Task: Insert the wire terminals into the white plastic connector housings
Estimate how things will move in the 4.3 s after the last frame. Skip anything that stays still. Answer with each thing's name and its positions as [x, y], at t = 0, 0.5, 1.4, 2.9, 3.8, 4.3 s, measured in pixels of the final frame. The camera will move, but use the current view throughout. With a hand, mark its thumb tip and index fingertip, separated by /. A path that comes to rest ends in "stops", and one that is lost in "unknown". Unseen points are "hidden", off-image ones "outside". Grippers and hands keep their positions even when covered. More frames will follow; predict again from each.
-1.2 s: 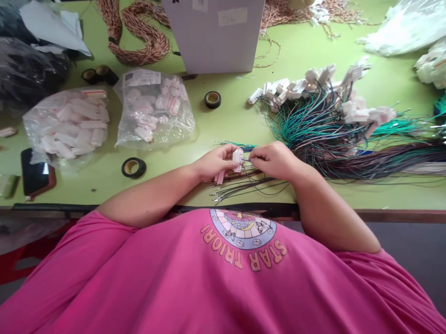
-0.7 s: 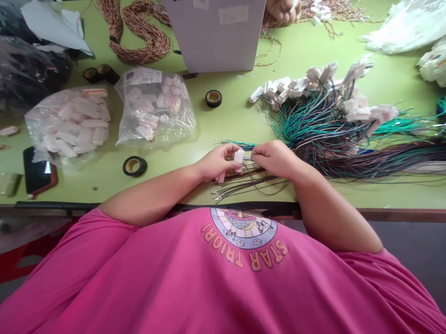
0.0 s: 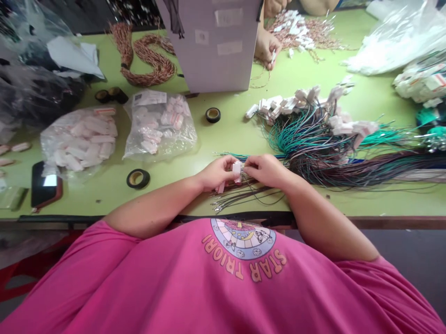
white plastic connector housing: [237, 170] [238, 167] [361, 128] stops
white plastic connector housing: [220, 186] [221, 186] [217, 182] [231, 170] [230, 170] [225, 165]
thin dark wire with terminal: hidden hidden hidden [231, 220] [240, 175] [239, 169]
left hand: [242, 174]/[240, 167] [243, 175]/[240, 165] [222, 174]/[233, 150] [232, 173]/[237, 159] [234, 179]/[235, 163] [228, 177]/[231, 162]
right hand: [244, 168]/[247, 173] [244, 173]/[253, 176] [362, 145]/[369, 145] [239, 225]/[235, 222] [240, 176]/[242, 183] [239, 173]/[238, 177]

